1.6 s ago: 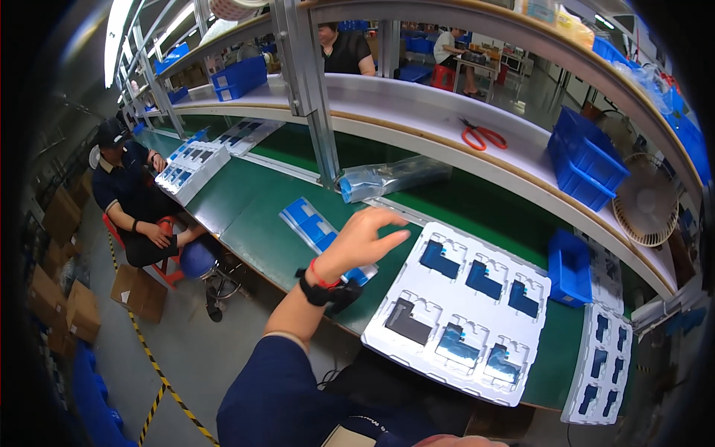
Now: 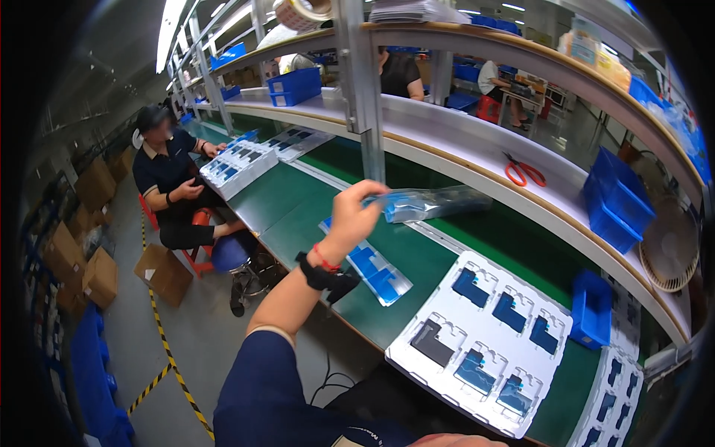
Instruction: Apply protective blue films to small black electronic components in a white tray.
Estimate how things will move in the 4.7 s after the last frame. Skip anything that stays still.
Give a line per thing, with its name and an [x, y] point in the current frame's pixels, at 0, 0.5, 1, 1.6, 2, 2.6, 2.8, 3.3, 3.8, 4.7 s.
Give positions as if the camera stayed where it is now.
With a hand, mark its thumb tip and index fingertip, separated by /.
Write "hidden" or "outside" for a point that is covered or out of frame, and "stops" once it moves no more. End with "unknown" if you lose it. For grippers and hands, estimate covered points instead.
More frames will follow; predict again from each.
clear backing strip of blue films: [404, 201] [494, 275] [463, 266] [467, 266] [469, 262] [485, 259] [494, 263] [491, 274] [487, 238] [496, 250]
left hand: [382, 202]/[386, 195] [496, 266]/[508, 269] [499, 281]/[514, 284] [503, 268]/[513, 232] [448, 93]/[451, 94] [487, 259]/[485, 223] [510, 241]/[516, 241] [510, 243]/[508, 262] [480, 201]/[472, 219] [499, 281]/[490, 273]
right hand: outside [547, 338]/[554, 321] [511, 296]/[516, 283] [519, 293]/[525, 282] [507, 287]/[513, 277] [519, 281]/[525, 273] [524, 279]/[529, 272] [514, 291]/[520, 286] [543, 290]/[550, 284] [519, 285]/[531, 270]

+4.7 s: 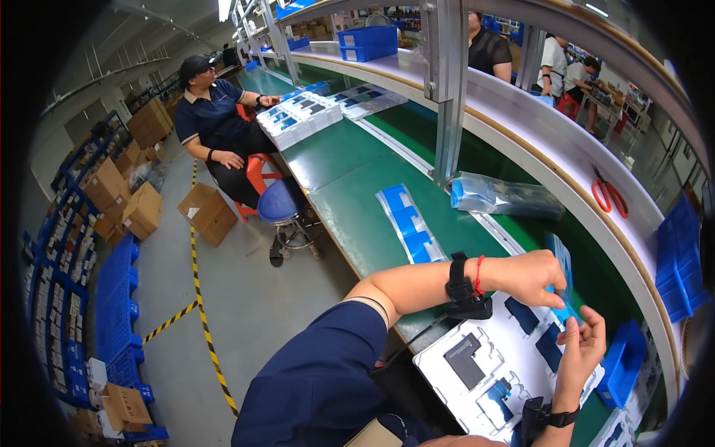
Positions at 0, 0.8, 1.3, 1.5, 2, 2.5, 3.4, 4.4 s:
clear backing strip of blue films: [560, 274] [576, 272] [575, 254] [551, 227] [542, 217] [546, 224] stops
single blue protective film: [563, 312] [563, 311] [567, 314] [605, 307] [474, 372] [468, 368] [466, 367] [461, 366]
left hand: [554, 310]/[547, 298] [553, 301]/[542, 289] [554, 296]/[555, 282] [552, 255]/[563, 248] [549, 211]/[567, 205] [547, 220]/[565, 216] [547, 222]/[564, 220] [548, 226]/[564, 224]
right hand: [571, 320]/[587, 306] [576, 317]/[577, 319] [585, 320]/[583, 323] [617, 335]/[615, 340] [493, 390]/[492, 395] [483, 382]/[484, 387] [482, 381]/[481, 386] [476, 383]/[482, 381]

